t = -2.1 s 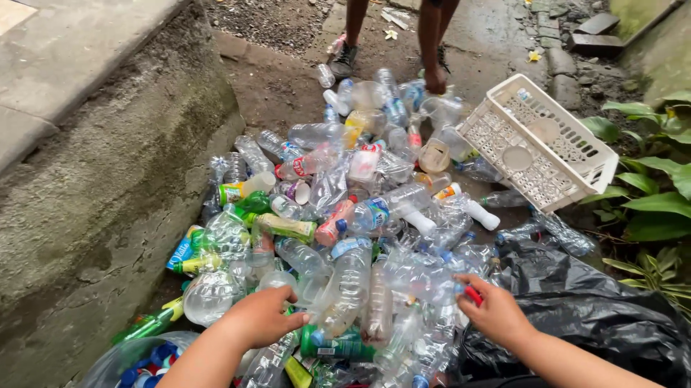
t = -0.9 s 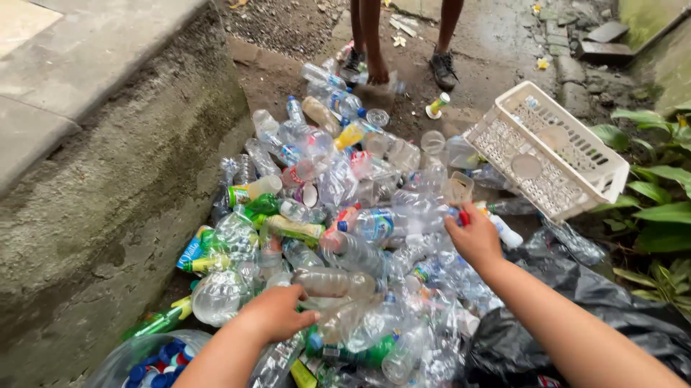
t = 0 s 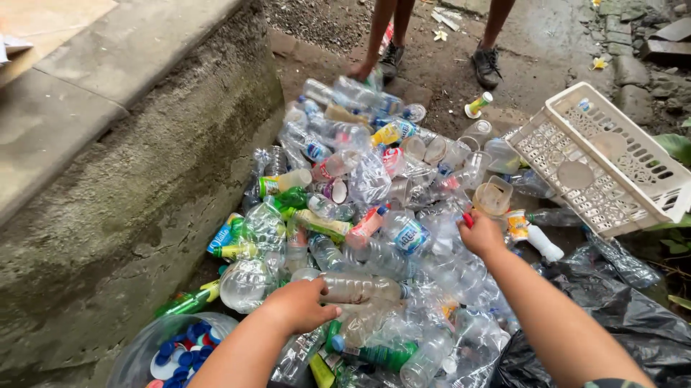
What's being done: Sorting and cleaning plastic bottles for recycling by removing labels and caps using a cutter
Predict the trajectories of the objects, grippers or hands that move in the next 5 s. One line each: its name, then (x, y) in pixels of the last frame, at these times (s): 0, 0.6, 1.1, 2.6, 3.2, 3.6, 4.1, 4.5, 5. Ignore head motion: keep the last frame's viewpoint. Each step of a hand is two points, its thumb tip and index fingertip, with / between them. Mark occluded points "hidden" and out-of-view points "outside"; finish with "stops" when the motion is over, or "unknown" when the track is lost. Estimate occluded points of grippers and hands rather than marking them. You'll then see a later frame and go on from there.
red utility cutter: (468, 219) (491, 263) (571, 364) (477, 283) (445, 356) (450, 304) (422, 241) (432, 233) (525, 307)
clear unlabeled ribbed bottle: hidden hidden (451, 322) outside hidden hidden hidden hidden hidden
large Le Minerale bottle: hidden hidden hidden hidden (415, 216) (415, 216) (417, 206) (408, 214) (459, 309)
Le Minerale plastic label: hidden hidden hidden hidden hidden (412, 220) (406, 213) (401, 218) (472, 380)
left hand: (334, 312)/(321, 295) (327, 299)/(311, 287) (339, 301)/(327, 282) outside outside/(326, 334) (378, 335)/(365, 305) (389, 321)/(368, 293) (388, 295)/(367, 272) (431, 295)/(439, 275)
right hand: (461, 224)/(467, 221) (478, 268)/(481, 253) (543, 317)/(525, 301) (457, 298)/(447, 288) (431, 375)/(428, 362) (440, 315)/(438, 313) (421, 212)/(441, 220) (422, 210)/(428, 212) (486, 296)/(492, 258)

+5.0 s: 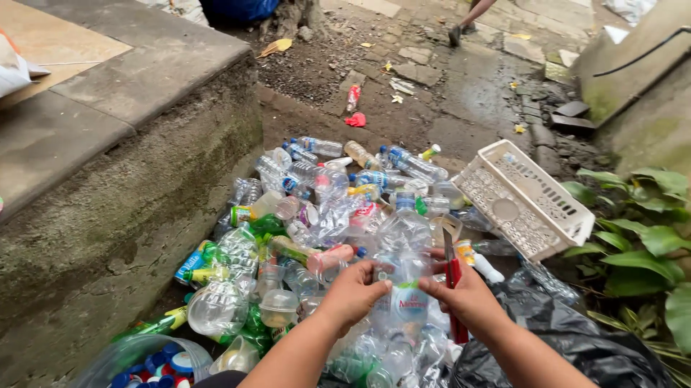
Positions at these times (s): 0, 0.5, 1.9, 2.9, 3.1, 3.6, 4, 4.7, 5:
red utility cutter: (455, 289) (429, 338) hidden (436, 323) (419, 337) (412, 313) (417, 333) (440, 324) (440, 322)
large Le Minerale bottle: (404, 282) (401, 269) (369, 260) (373, 256) (382, 261) (382, 273) (384, 281) (381, 267) (381, 265)
Le Minerale plastic label: (406, 301) (413, 293) (388, 268) (389, 269) (396, 275) (397, 275) (395, 288) (398, 282) (403, 279)
left hand: (384, 286)/(391, 271) (386, 291)/(387, 270) (354, 267)/(352, 252) (357, 278)/(358, 254) (366, 287)/(369, 261) (366, 288)/(368, 268) (374, 288)/(376, 272) (365, 280)/(364, 257) (365, 280)/(366, 256)
right hand: (426, 281)/(430, 254) (425, 299)/(421, 272) (396, 319)/(396, 280) (429, 290)/(423, 262) (408, 303)/(405, 267) (399, 311)/(399, 270) (407, 297)/(395, 275) (430, 288)/(416, 263) (436, 282)/(420, 270)

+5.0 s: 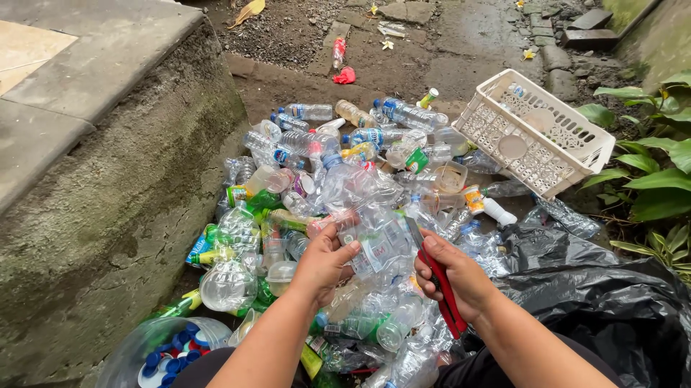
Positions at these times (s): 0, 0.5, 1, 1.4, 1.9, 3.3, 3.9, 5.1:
red utility cutter: (437, 280) (440, 279) (444, 279) (444, 275) (449, 268) (469, 248) (438, 255) hidden
large Le Minerale bottle: (367, 232) (373, 225) (381, 225) (379, 225) (360, 211) (351, 218) (374, 235) (209, 265)
Le Minerale plastic label: (379, 246) (380, 240) (388, 238) (389, 236) (382, 232) (418, 234) (416, 251) hidden
left hand: (356, 248)/(356, 223) (351, 239)/(348, 219) (340, 228)/(337, 219) (361, 239)/(357, 224) (355, 239)/(357, 231) (340, 237)/(346, 235) (365, 255)/(368, 253) (216, 308)/(224, 294)
right hand: (429, 240)/(414, 230) (425, 242)/(407, 229) (430, 239)/(414, 223) (432, 239)/(412, 228) (449, 224)/(417, 218) (454, 225)/(449, 221) (410, 252)/(413, 250) unknown

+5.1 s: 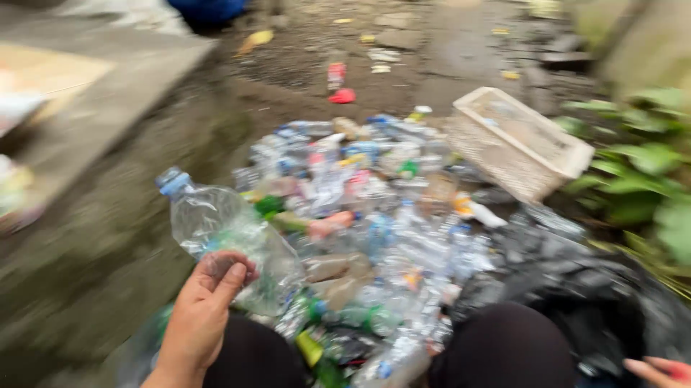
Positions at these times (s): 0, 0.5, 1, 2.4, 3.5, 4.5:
large Le Minerale bottle: (232, 237) outside hidden hidden hidden hidden
large Aqua bottle: hidden hidden hidden (407, 244) (333, 223) (339, 225)
blue Aqua label: hidden (364, 242) (364, 242) (386, 229) (308, 222) (299, 220)
blue bottle cap: hidden (327, 235) hidden (359, 209) (242, 217) (236, 212)
left hand: (237, 272)/(243, 262) outside outside (338, 253)/(333, 244) (244, 218)/(244, 206) (231, 215)/(236, 202)

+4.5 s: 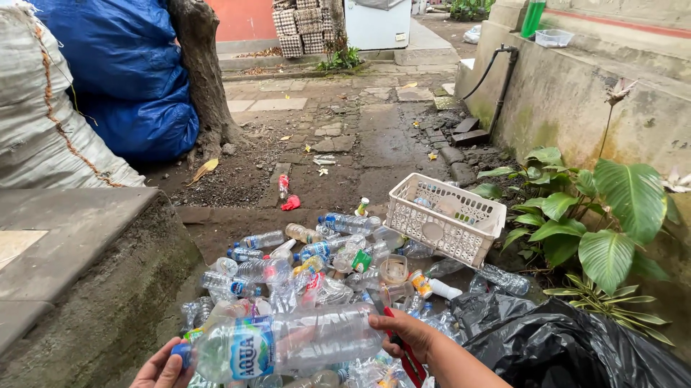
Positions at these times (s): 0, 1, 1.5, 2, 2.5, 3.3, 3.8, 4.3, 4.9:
red utility cutter: (401, 343) (408, 325) (412, 325) (408, 324) (405, 324) (375, 347) (357, 371) (358, 370) (357, 382)
large Aqua bottle: (289, 343) (308, 337) (307, 339) (348, 311) (326, 306) (301, 349) (322, 356) (315, 345) (302, 339)
blue Aqua label: (249, 348) (272, 347) (276, 348) (307, 324) (287, 311) (290, 325) (317, 337) (313, 335) (300, 327)
blue bottle cap: (182, 355) (208, 363) (208, 367) outside hidden hidden hidden hidden hidden
left hand: (174, 361)/(180, 345) (202, 374)/(203, 353) (196, 375)/(205, 368) outside outside (304, 352)/(277, 333) (331, 367)/(300, 337) (330, 363)/(292, 328) (318, 356)/(276, 326)
right hand: (374, 314)/(373, 324) (385, 307)/(379, 310) (386, 313)/(382, 306) (399, 289)/(387, 300) (387, 293)/(375, 293) (362, 308)/(350, 299) (341, 331)/(330, 315) (340, 330)/(326, 312) (337, 346)/(324, 328)

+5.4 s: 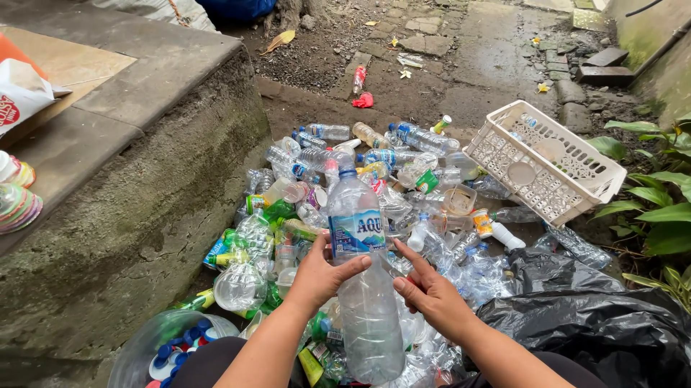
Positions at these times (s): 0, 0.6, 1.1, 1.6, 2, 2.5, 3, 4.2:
red utility cutter: (412, 285) (410, 279) (444, 288) (449, 282) (442, 273) (439, 270) (440, 277) (436, 262)
large Aqua bottle: (363, 275) (374, 289) (375, 285) (379, 280) (392, 267) (377, 273) (389, 273) (397, 265)
blue Aqua label: (357, 234) (364, 241) (372, 241) (368, 250) (366, 234) (372, 239) (375, 236) (360, 254)
left hand: (366, 264)/(346, 240) (372, 268)/(356, 245) (370, 278)/(361, 245) (374, 283)/(367, 245) (371, 266)/(356, 237) (379, 275)/(365, 244) (363, 255)/(361, 246) (377, 275)/(367, 251)
right hand: (397, 283)/(396, 243) (395, 277)/(388, 248) (437, 244)/(424, 228) (433, 246)/(422, 231) (420, 252)/(420, 233) (417, 248)/(416, 237) (413, 259)/(412, 242) (403, 269)/(411, 232)

